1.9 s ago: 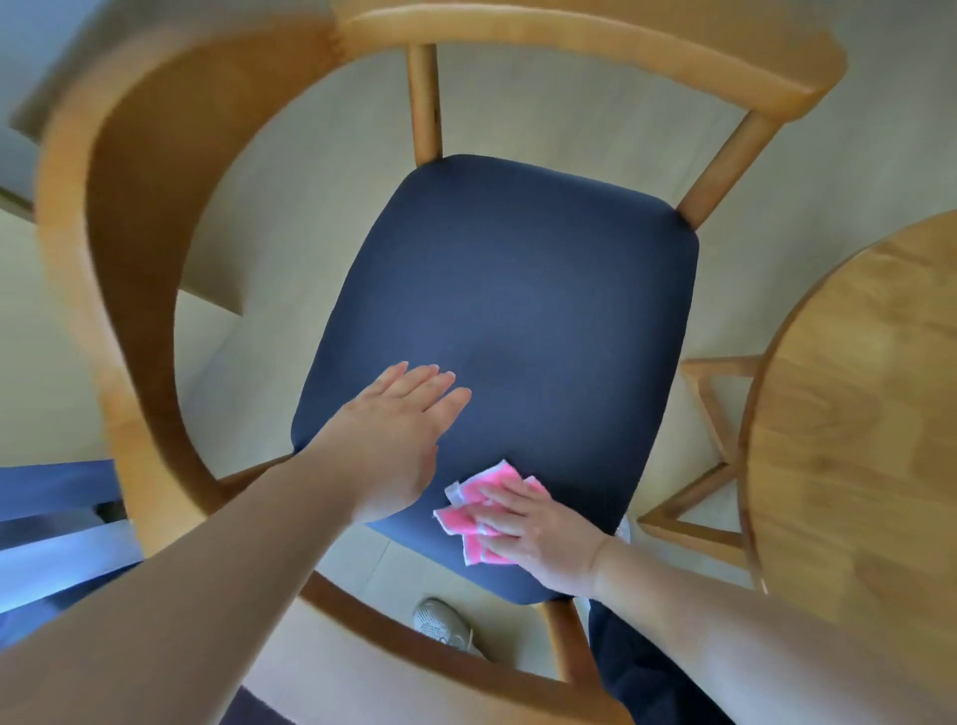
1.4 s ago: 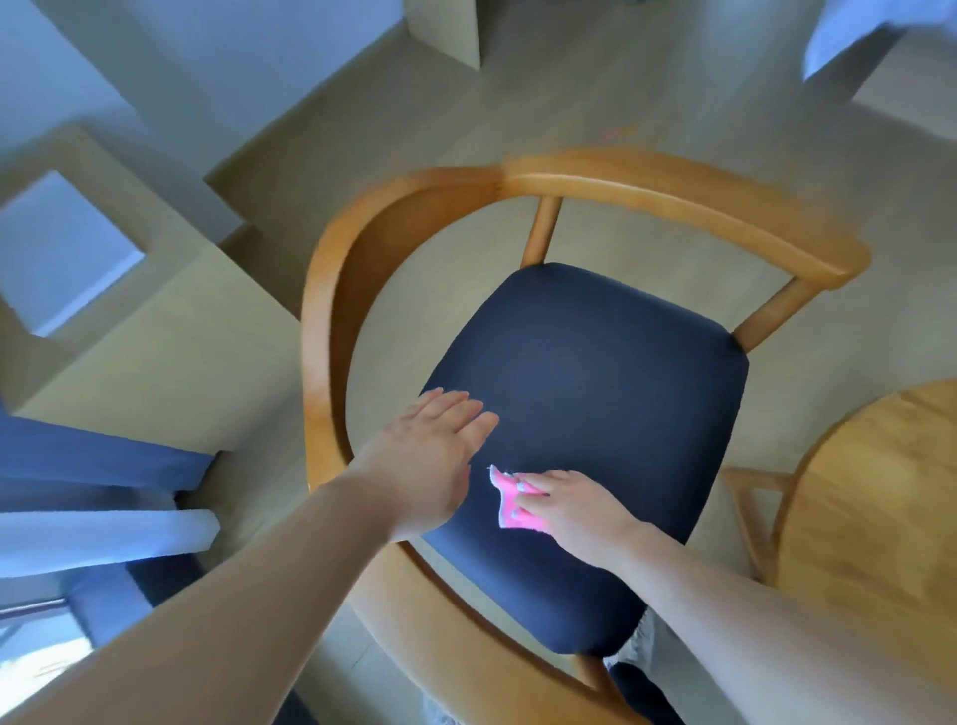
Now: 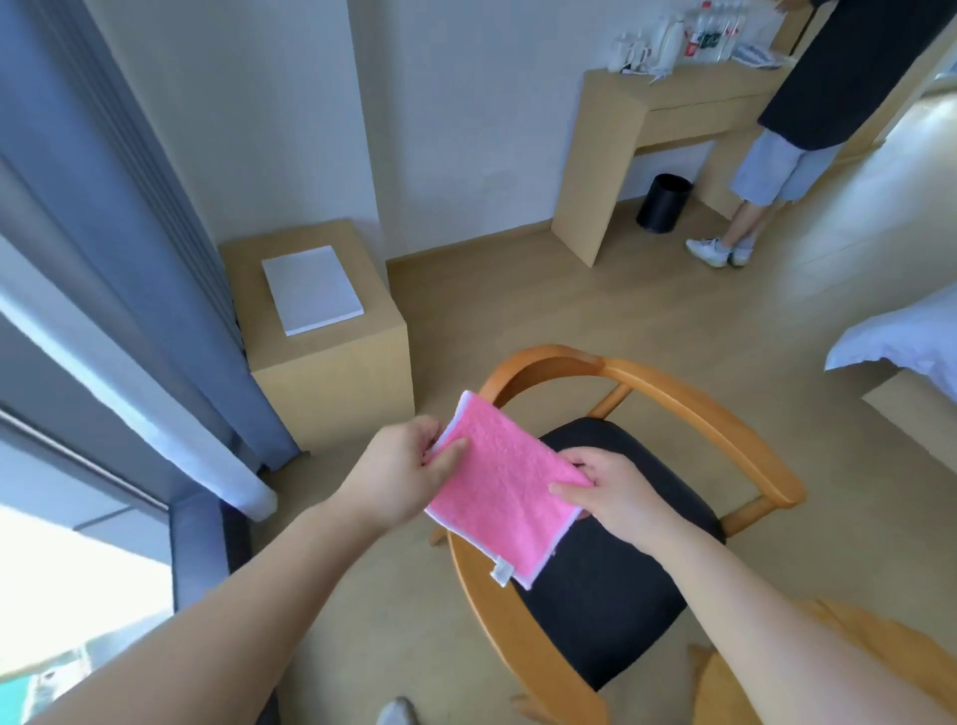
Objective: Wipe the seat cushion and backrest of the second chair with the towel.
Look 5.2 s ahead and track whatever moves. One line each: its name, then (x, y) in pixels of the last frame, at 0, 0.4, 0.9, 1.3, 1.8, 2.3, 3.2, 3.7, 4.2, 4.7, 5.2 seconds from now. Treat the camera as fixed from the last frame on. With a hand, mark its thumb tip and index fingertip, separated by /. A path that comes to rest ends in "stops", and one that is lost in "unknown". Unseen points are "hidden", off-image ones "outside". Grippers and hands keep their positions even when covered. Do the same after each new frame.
pink towel: (505, 489) (569, 668) (573, 704) (563, 704) (532, 681) (482, 604) (460, 537) (464, 439) (478, 441) (479, 431) (524, 373)
left hand: (459, 438)/(431, 465) (511, 670)/(494, 721) outside outside outside outside (368, 597)/(375, 575) (372, 498)/(382, 484) (487, 462)/(461, 424) (477, 460)/(453, 420) (519, 385)/(505, 365)
right hand: (548, 485)/(542, 466) (595, 598)/(586, 569) (597, 635)/(585, 604) (573, 664)/(573, 613) (532, 711)/(555, 637) (474, 617)/(505, 561) (447, 555)/(490, 510) (446, 451)/(495, 425) (539, 489)/(537, 479) (602, 516)/(591, 514) (590, 444)/(580, 447)

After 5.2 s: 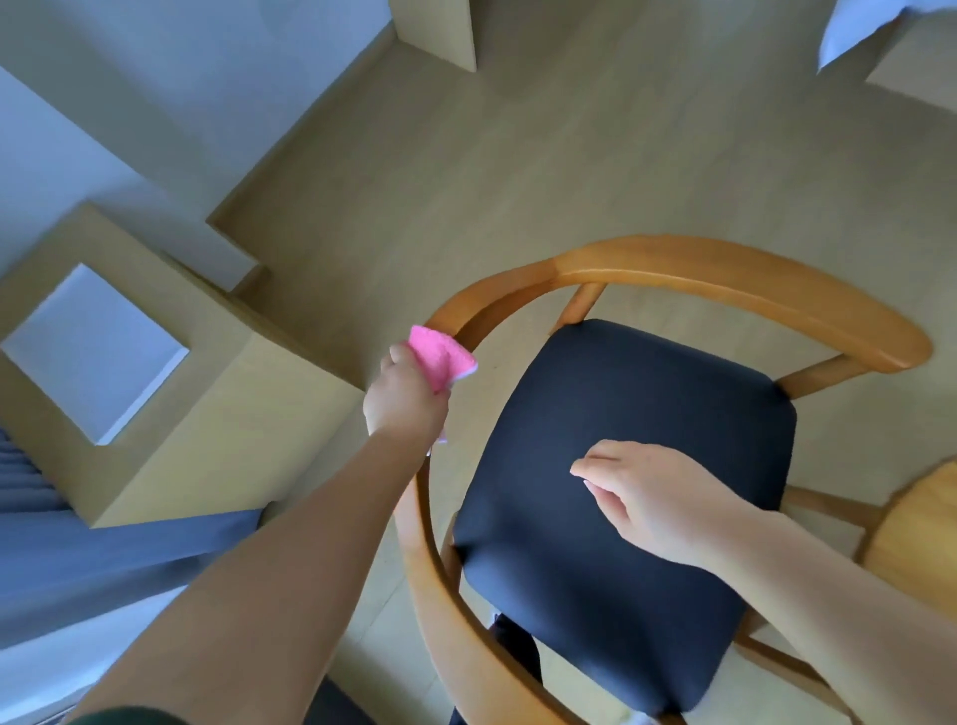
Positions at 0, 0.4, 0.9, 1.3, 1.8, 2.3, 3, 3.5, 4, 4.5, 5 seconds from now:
pink towel: (440, 360) (492, 310) (576, 277) (636, 271) (765, 298) (890, 365) (881, 354) (702, 277) (559, 280) (473, 333) (557, 549)
left hand: (442, 384)/(404, 365) (462, 333)/(450, 301) (529, 308)/(540, 267) (623, 293)/(617, 238) (749, 319)/(774, 244) (869, 375)/(910, 317) (856, 370)/(903, 308) (681, 303)/(701, 228) (516, 308)/(525, 273) (422, 375)/(437, 299) (565, 595)/(574, 596)
right hand: (594, 477)/(577, 476) (614, 428)/(594, 428) (678, 421)/(659, 423) (725, 420)/(705, 421) (810, 468)/(774, 456) (895, 531)/(853, 517) (873, 488)/(837, 481) (763, 428)/(737, 424) (654, 420)/(636, 422) (613, 447)/(596, 447) (577, 626)/(556, 506)

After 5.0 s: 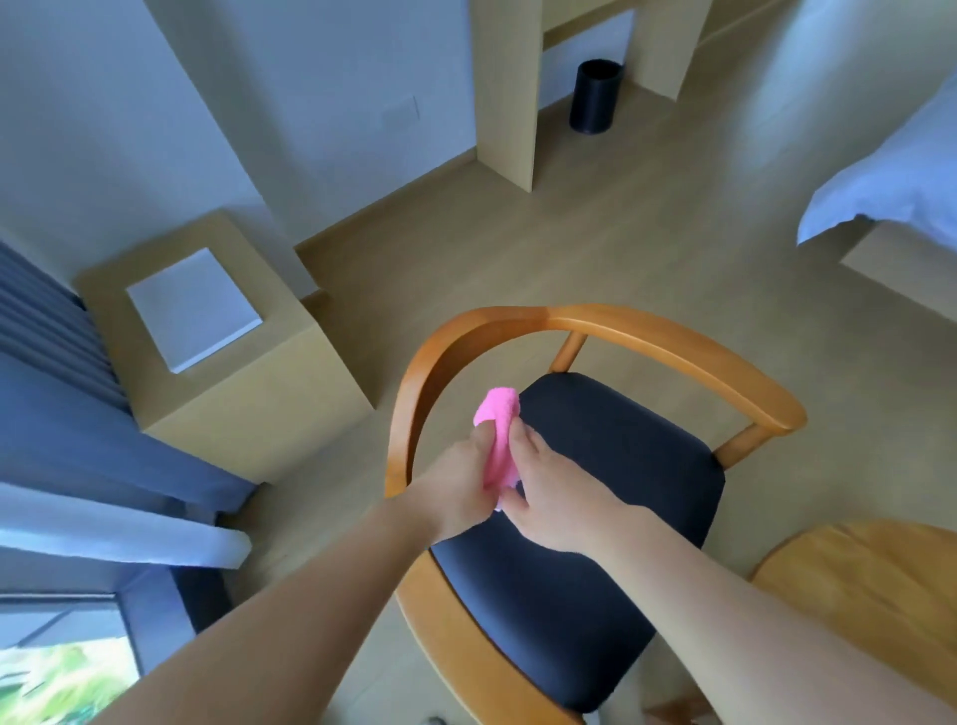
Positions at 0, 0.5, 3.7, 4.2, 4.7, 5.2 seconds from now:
pink towel: (498, 433) (442, 515) (483, 348) (428, 420) (415, 506) (394, 605)
left hand: (497, 476)/(501, 466) (434, 505)/(444, 469) unknown
right hand: (499, 482)/(503, 402) (449, 520)/(448, 507) (470, 363)/(487, 340) (428, 443)/(429, 406) (415, 542)/(388, 514) (426, 619)/(386, 641)

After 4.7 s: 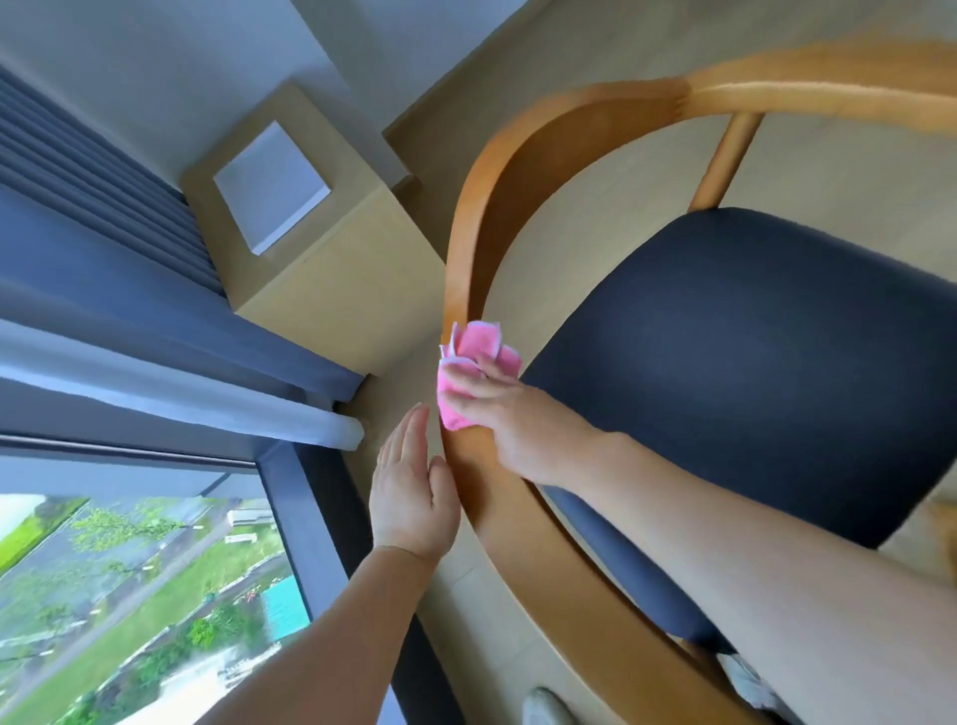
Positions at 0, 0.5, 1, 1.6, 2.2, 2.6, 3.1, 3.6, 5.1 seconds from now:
pink towel: (476, 371) (446, 487) (419, 683) (454, 555) (548, 359) outside hidden outside outside
left hand: (434, 457)/(426, 406) (393, 535)/(396, 487) (333, 708)/(355, 613) (430, 566)/(459, 491) (527, 360)/(585, 304) outside outside (367, 502)/(403, 550) (469, 501)/(489, 532)
right hand: (477, 415)/(441, 380) (486, 509)/(438, 529) (470, 696)/(395, 697) (468, 575)/(408, 467) (538, 365)/(540, 325) outside unknown

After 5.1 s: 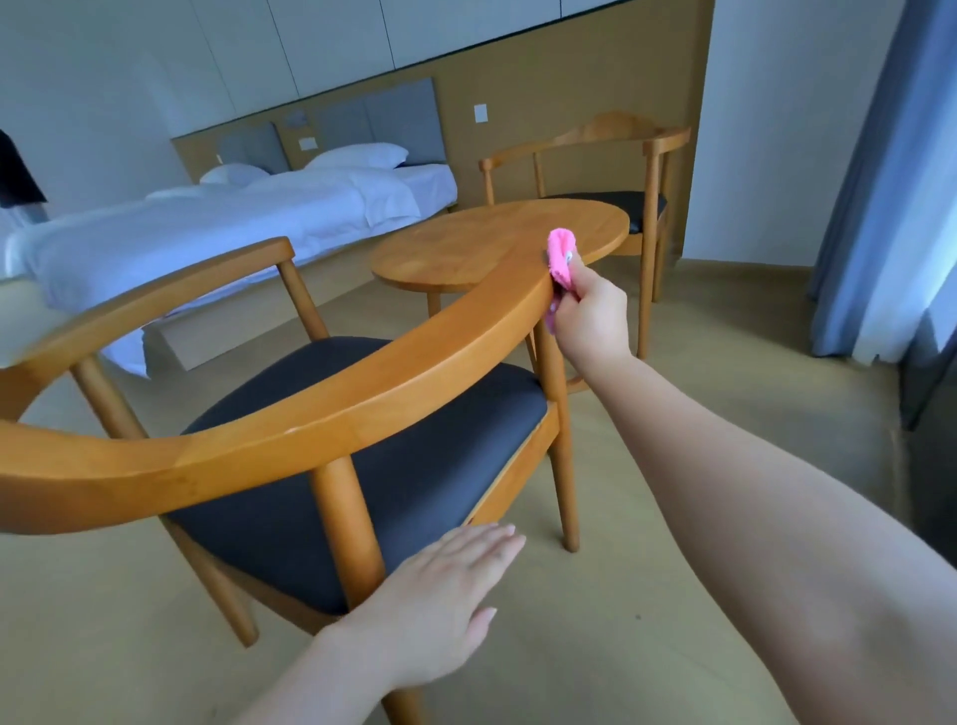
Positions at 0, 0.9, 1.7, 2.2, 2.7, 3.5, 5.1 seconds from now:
pink towel: (561, 266) (329, 456) (550, 377) (557, 313) (554, 313) (550, 372) hidden
left hand: (504, 580)/(524, 506) (385, 723)/(427, 671) (536, 612)/(562, 578) (540, 513)/(561, 494) (546, 479)/(560, 467) (521, 549)/(543, 521) unknown
right hand: (571, 293)/(566, 252) (355, 496)/(298, 471) (575, 407)/(542, 366) (567, 322)/(556, 291) (552, 299)/(567, 291) (544, 367)/(558, 348) unknown

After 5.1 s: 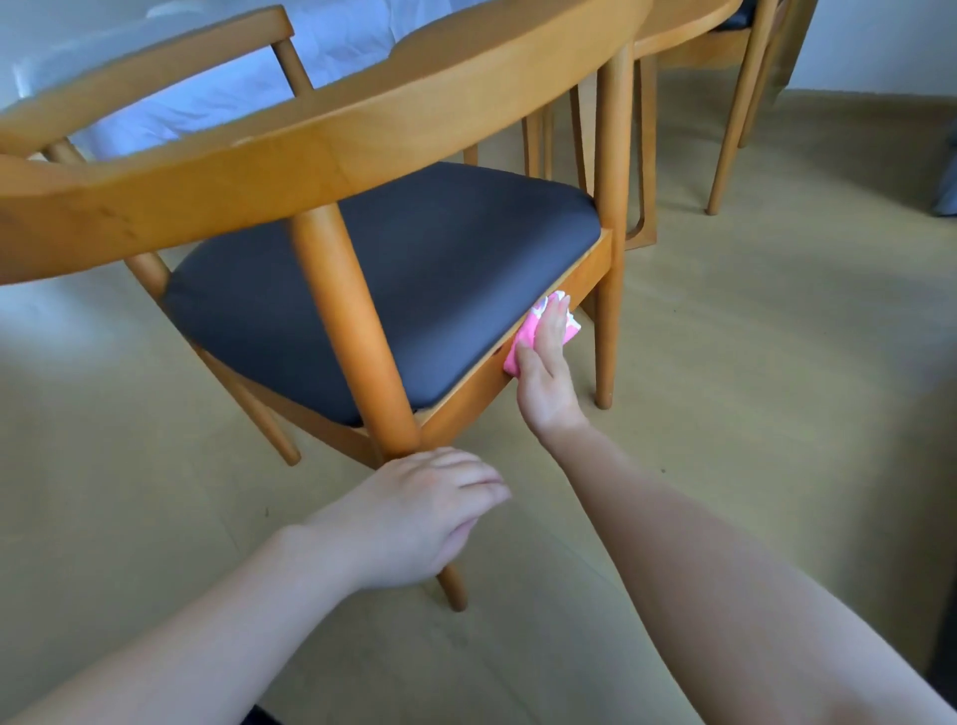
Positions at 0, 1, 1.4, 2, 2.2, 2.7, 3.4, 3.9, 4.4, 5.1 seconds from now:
pink towel: hidden hidden (587, 280) (436, 448) (415, 443) (366, 298) (389, 416) (349, 389) (331, 385) (173, 402)

